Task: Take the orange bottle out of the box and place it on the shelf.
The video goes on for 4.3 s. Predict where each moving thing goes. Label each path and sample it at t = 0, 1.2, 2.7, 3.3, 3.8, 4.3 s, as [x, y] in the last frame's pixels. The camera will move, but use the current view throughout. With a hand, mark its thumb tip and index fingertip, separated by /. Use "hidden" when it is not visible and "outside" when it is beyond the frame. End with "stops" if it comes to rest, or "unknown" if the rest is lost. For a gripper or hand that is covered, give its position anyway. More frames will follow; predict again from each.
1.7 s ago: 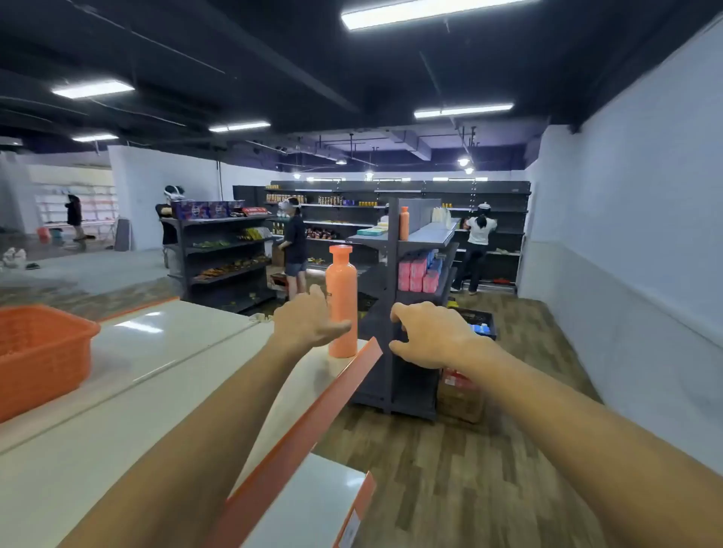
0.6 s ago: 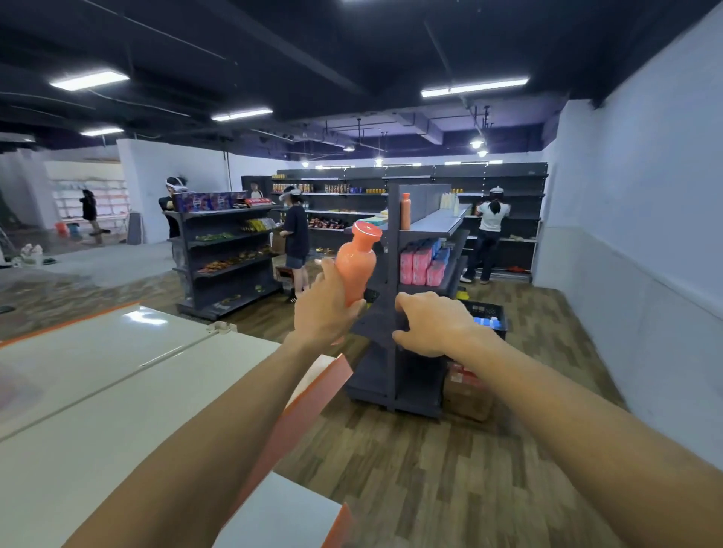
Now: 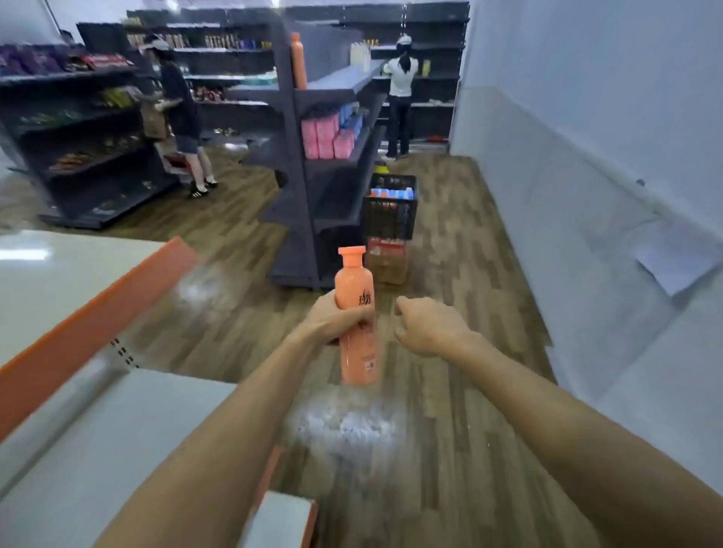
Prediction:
orange bottle: [356, 316] [403, 426] [455, 243] [464, 202] [473, 182] [455, 172]
left hand: [373, 316]/[364, 305] [411, 428]/[406, 416] [459, 242]/[457, 244] [466, 201]/[464, 203] [476, 181]/[471, 184] [458, 170]/[452, 174]
right hand: [395, 323]/[399, 311] [426, 442]/[433, 435] [471, 257]/[472, 260] [477, 207]/[479, 211] [484, 185]/[484, 189] [465, 170]/[464, 173]

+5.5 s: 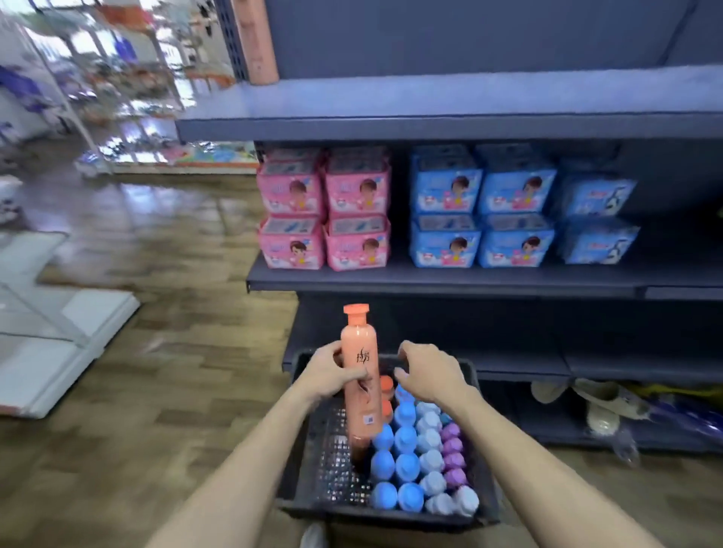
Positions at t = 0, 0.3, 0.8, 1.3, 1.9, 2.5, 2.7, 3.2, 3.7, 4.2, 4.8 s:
orange bottle: [361, 373] [346, 216] [297, 28] [299, 41] [301, 40] [283, 37] [261, 38] [246, 35] [256, 34] [258, 34] [249, 34]
left hand: [364, 380]/[360, 360] [351, 224]/[340, 192] [296, 24]/outside [295, 28]/[289, 6] [307, 58]/[282, 39] [290, 68]/[254, 50] [270, 67]/[236, 51] [250, 64]/[222, 48] [254, 62]/[227, 46] [257, 63]/[230, 52] [246, 64]/[223, 41]
right hand: [398, 367]/[403, 357] [374, 199]/[383, 195] [339, 40]/[350, 26] [328, 55]/[337, 42] [335, 60]/[344, 49] [312, 72]/[322, 59] [312, 78]/[315, 69] [285, 73]/[289, 63] [279, 76]/[286, 64] [289, 71]/[296, 60] [301, 42]/[308, 32]

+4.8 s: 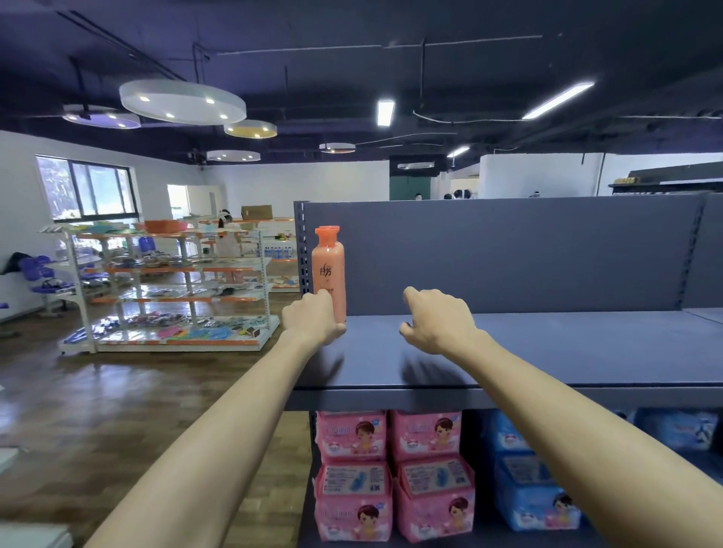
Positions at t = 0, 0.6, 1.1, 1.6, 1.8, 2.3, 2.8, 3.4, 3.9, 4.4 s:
left hand: [344, 324]/[322, 304] [387, 347]/[369, 331] [454, 401]/[439, 394] outside outside outside outside outside outside outside
right hand: [410, 315]/[416, 307] [451, 331]/[455, 315] [499, 397]/[502, 381] [513, 547]/[518, 526] outside outside outside outside outside outside

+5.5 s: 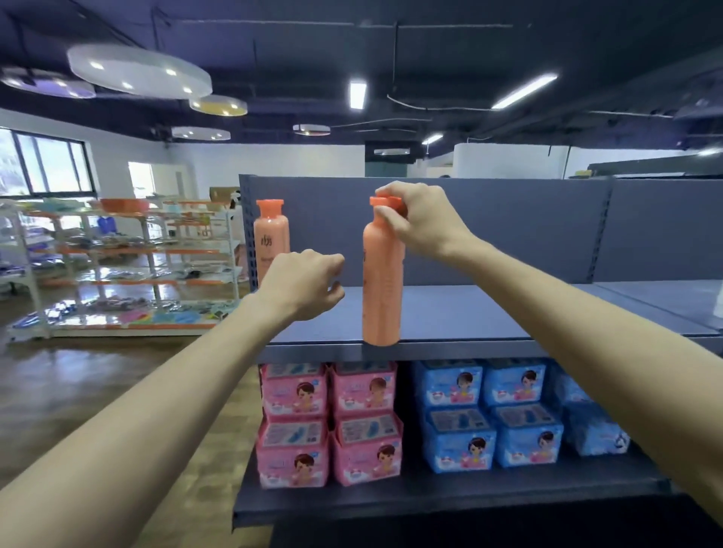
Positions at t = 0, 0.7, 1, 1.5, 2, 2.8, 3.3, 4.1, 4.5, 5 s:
orange bottle: [383, 272] [373, 270] [380, 268] [383, 269] [375, 267] [271, 264] [262, 258] stops
left hand: [337, 277]/[329, 272] [333, 282]/[326, 277] [330, 284]/[324, 278] [335, 294]/[329, 288] [319, 303]/[313, 296] [242, 314]/[235, 307] [240, 316]/[234, 307] [231, 314]/[220, 310] [236, 312]/[226, 307] [329, 302]/[320, 298]
right hand: [381, 206]/[377, 197] [349, 238]/[368, 207] [370, 239]/[394, 219] [375, 286]/[400, 220] [365, 313]/[389, 293] [264, 307]/[285, 289] [255, 299]/[275, 283] [254, 305]/[280, 289] [264, 306]/[288, 291] [357, 309]/[375, 295]

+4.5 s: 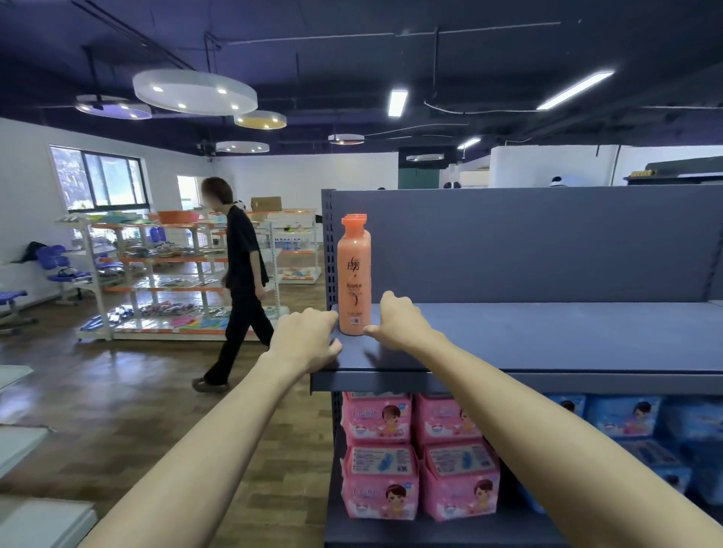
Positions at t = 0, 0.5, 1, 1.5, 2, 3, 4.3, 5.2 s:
orange bottle: hidden hidden outside outside outside outside outside [520, 360]
left hand: [336, 334]/[326, 329] [439, 326]/[427, 321] [518, 501]/[509, 487] outside outside outside outside [448, 377]/[439, 363]
right hand: [364, 327]/[385, 312] [469, 334]/[486, 319] [556, 491]/[559, 458] outside outside outside outside [510, 321]/[514, 313]

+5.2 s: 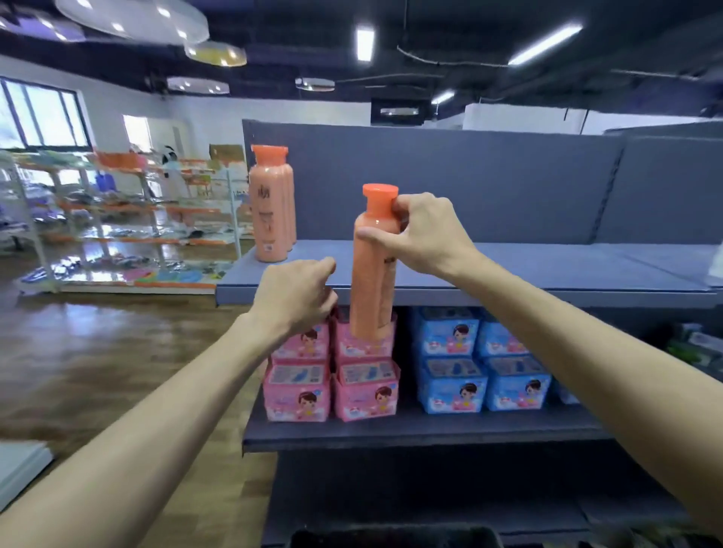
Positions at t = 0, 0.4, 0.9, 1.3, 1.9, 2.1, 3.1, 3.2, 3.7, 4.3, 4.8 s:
orange bottle: [374, 263] [366, 214] [356, 216] [362, 216] [362, 215] [364, 216] [370, 216] [367, 216] [298, 214] [258, 211] [258, 209]
left hand: [328, 285]/[322, 275] [314, 241]/[305, 234] [310, 234]/[302, 228] [319, 231]/[314, 225] [364, 196]/[347, 160] [376, 210]/[361, 175] [382, 245]/[355, 233] [380, 242]/[352, 231] [311, 237]/[279, 227] [270, 236]/[236, 224] [269, 233]/[239, 221]
right hand: [359, 227]/[380, 228] [352, 177]/[382, 186] [342, 182]/[365, 188] [358, 182]/[367, 185] [394, 236]/[398, 222] [398, 243]/[401, 230] [398, 259]/[403, 242] [399, 262]/[404, 246] [371, 255]/[380, 246] [325, 252]/[339, 244] [333, 257]/[344, 247]

